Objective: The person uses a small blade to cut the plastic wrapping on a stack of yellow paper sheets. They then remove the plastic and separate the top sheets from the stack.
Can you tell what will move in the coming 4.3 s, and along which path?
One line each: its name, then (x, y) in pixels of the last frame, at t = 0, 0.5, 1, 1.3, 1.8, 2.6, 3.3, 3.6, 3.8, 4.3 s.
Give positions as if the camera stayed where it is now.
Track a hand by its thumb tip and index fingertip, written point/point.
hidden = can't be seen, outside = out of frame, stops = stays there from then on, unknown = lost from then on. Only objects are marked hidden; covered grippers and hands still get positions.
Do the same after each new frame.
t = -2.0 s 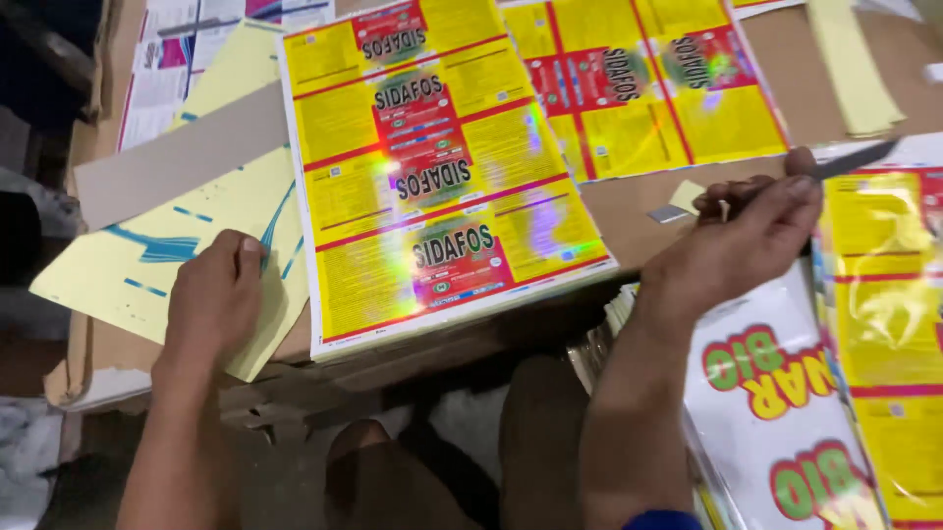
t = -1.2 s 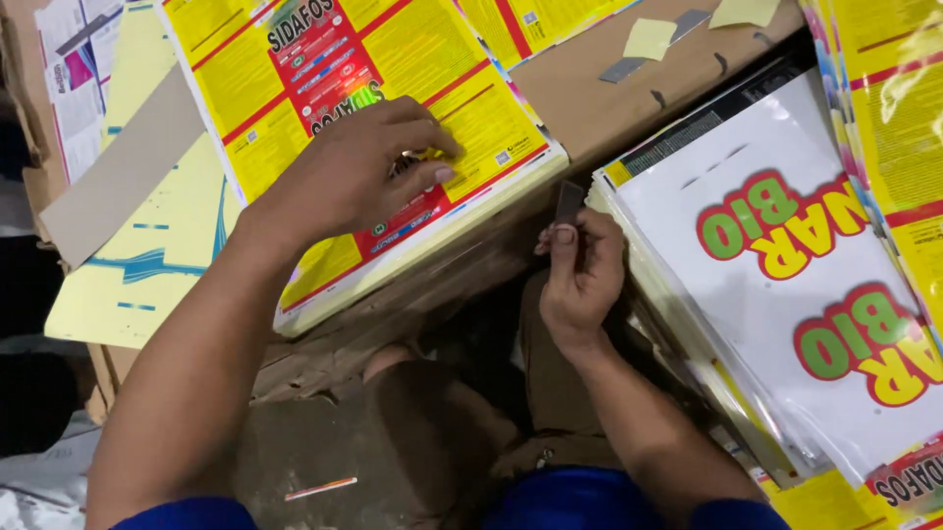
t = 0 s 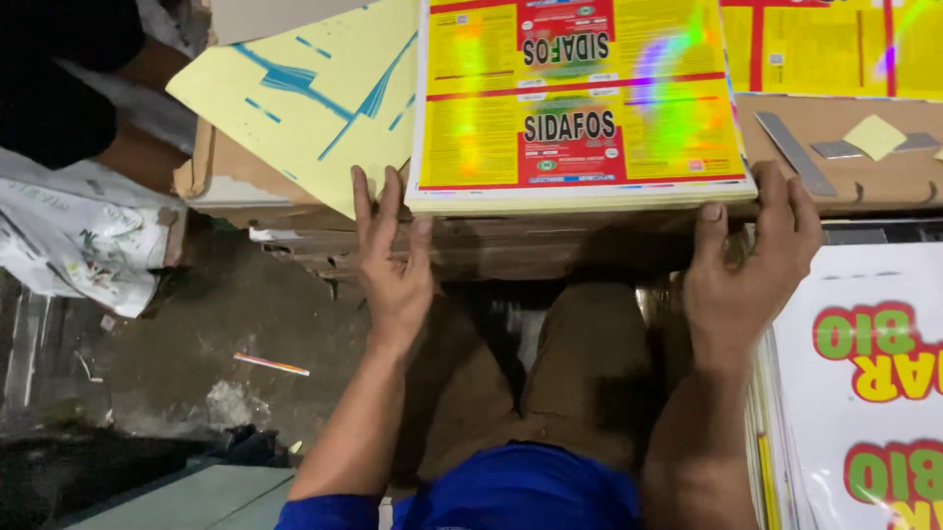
long grey metal cutter blade: (796, 153) (796, 153) (796, 153) (832, 153) (791, 179) (744, 209) (728, 202) (727, 204) (740, 206) (726, 202)
left hand: (423, 214)/(390, 167) (437, 218)/(418, 180) (421, 188)/(404, 148) (668, 136)/(702, 111) (686, 177)/(693, 169) (707, 171)/(696, 153) (693, 169)/(683, 152) stops
right hand: (724, 203)/(778, 162) (733, 215)/(772, 178) (736, 208)/(789, 174) (855, 204)/(875, 171) (800, 194)/(817, 183) (749, 225)/(751, 217) (732, 213)/(738, 208) (732, 216)/(741, 213) (746, 215)/(753, 215) (732, 215)/(740, 214)

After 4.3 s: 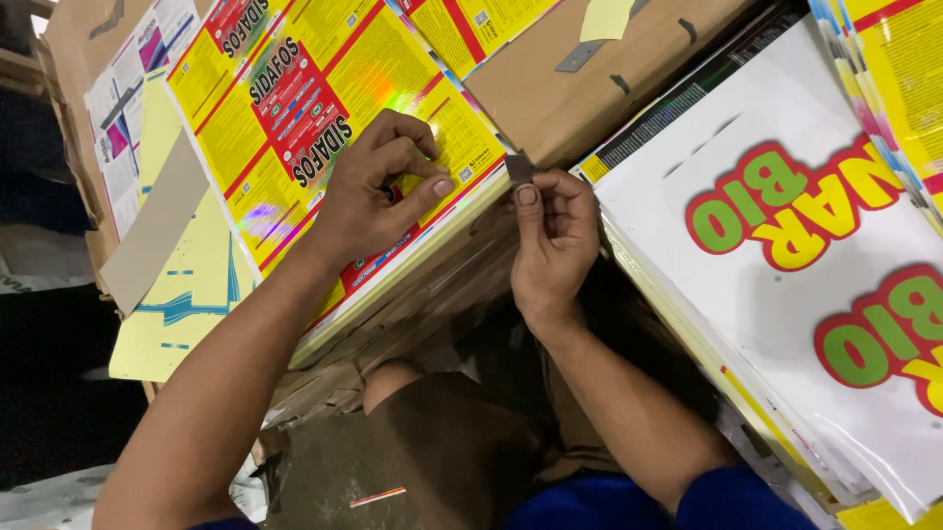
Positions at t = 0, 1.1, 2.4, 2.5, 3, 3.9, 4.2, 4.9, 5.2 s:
long grey metal cutter blade: (522, 178) (500, 206) (500, 209) (493, 213) (489, 210) (474, 224) (470, 234) stops
left hand: (450, 189)/(432, 181) (446, 190)/(426, 183) (440, 194)/(411, 188) (439, 193)/(410, 189) (436, 194)/(410, 188) (433, 194)/(408, 185) stops
right hand: (526, 189)/(537, 180) (506, 211)/(516, 202) (499, 218)/(510, 209) (495, 223)/(505, 214) (489, 220)/(498, 210) (472, 236)/(482, 224) (467, 247)/(476, 235) stops

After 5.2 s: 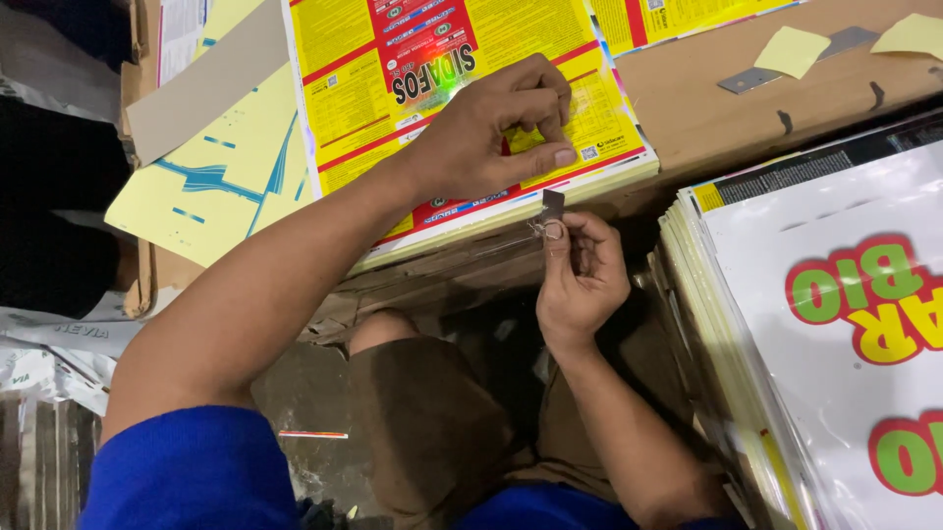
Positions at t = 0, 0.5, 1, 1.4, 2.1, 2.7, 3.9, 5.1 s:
long grey metal cutter blade: (553, 213) (533, 223) (546, 213) (537, 215) (531, 213) (510, 229) (498, 231) (655, 182)
right hand: (557, 227)/(570, 218) (543, 229)/(555, 220) (543, 230)/(556, 224) (543, 231)/(554, 223) (531, 233)/(544, 224) (517, 239)/(528, 232) (502, 244)/(511, 236) (649, 206)/(661, 195)

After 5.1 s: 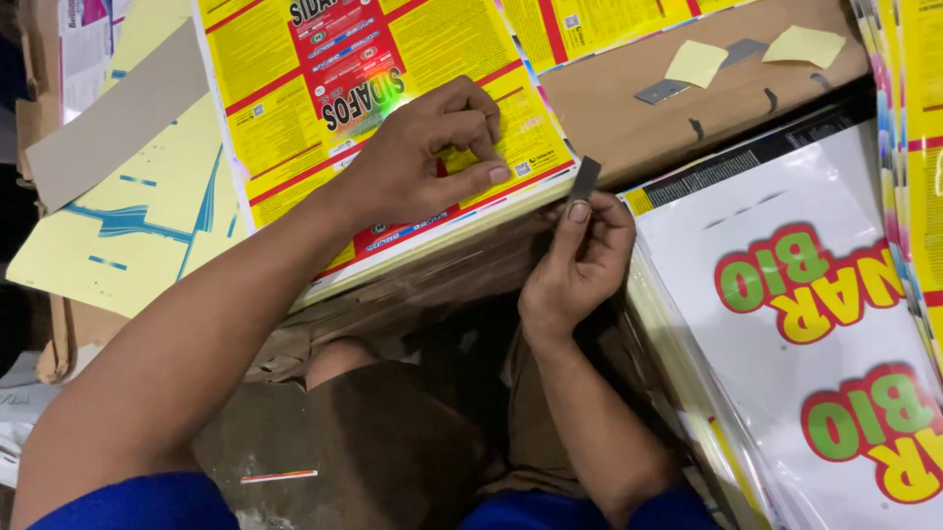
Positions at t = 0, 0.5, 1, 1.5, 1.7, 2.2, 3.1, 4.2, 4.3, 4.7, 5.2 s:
long grey metal cutter blade: (582, 188) (575, 194) (570, 195) (567, 194) (541, 213) (558, 201) (549, 198) (537, 204) (521, 214) (512, 218) (507, 217)
right hand: (580, 211)/(589, 200) (578, 206)/(589, 198) (570, 207)/(579, 200) (569, 206)/(578, 200) (546, 219)/(556, 211) (557, 215)/(568, 206) (550, 214)/(560, 208) (539, 220)/(548, 212) (529, 225)/(539, 216) (519, 230)/(528, 221) (513, 233)/(523, 223)

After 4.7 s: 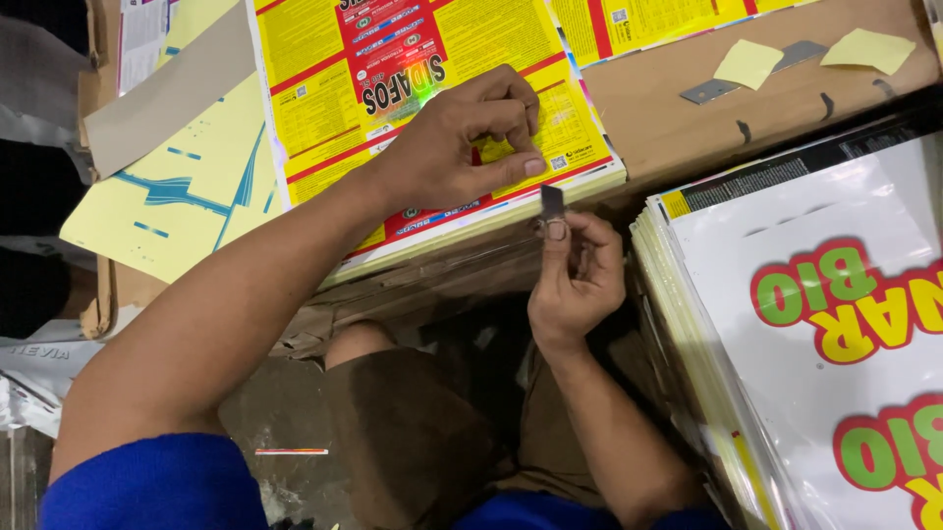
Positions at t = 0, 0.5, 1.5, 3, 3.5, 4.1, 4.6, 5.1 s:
long grey metal cutter blade: (553, 211) (548, 209) (525, 224) (498, 231) (483, 237) (577, 279) (657, 102) (640, 179)
left hand: (539, 172)/(512, 156) (539, 174)/(513, 157) (540, 174)/(513, 155) (537, 176)/(512, 158) (534, 173)/(509, 154) (529, 172)/(516, 153) (469, 158)/(478, 130) (269, 333)/(270, 312)
right hand: (559, 224)/(569, 216) (553, 226)/(564, 217) (534, 234)/(546, 226) (510, 244)/(520, 235) (484, 254)/(493, 246) (573, 274)/(595, 271) (684, 126)/(689, 103) (609, 238)/(606, 194)

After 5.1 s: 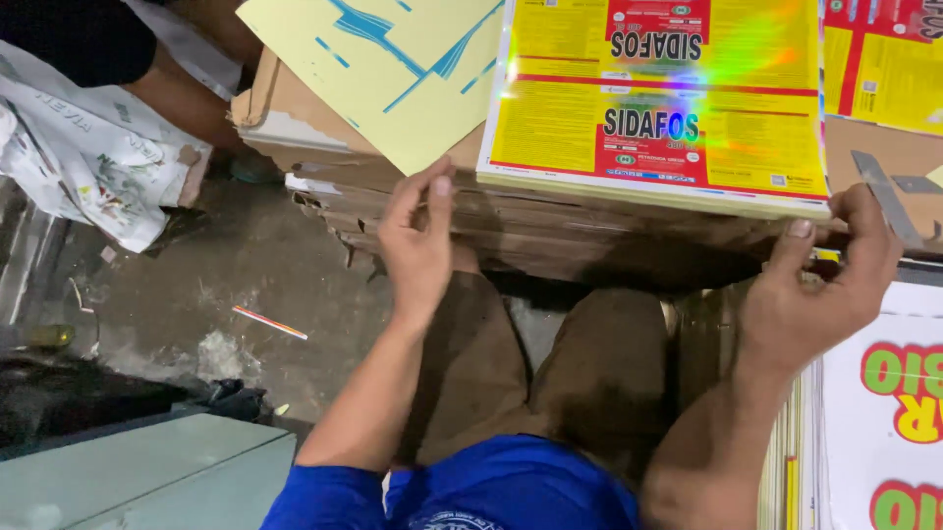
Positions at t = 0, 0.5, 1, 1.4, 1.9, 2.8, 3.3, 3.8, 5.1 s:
long grey metal cutter blade: (886, 197) (886, 197) (886, 197) (886, 197) (851, 200) (709, 254) (672, 229) (662, 229) (634, 231)
left hand: (438, 184)/(438, 165) (474, 190)/(466, 167) (477, 192)/(469, 174) (450, 184)/(454, 167) (662, 116)/(673, 100) (652, 155)/(664, 127) (652, 175)/(683, 126) (649, 180)/(700, 140) (644, 180)/(690, 141)
right hand: (806, 241)/(848, 199) (807, 222)/(836, 204) (816, 223)/(826, 210) (844, 230)/(857, 212) (842, 215)/(846, 190) (704, 268)/(715, 257) (660, 242)/(663, 234) (652, 240)/(652, 233) (618, 242)/(619, 237)

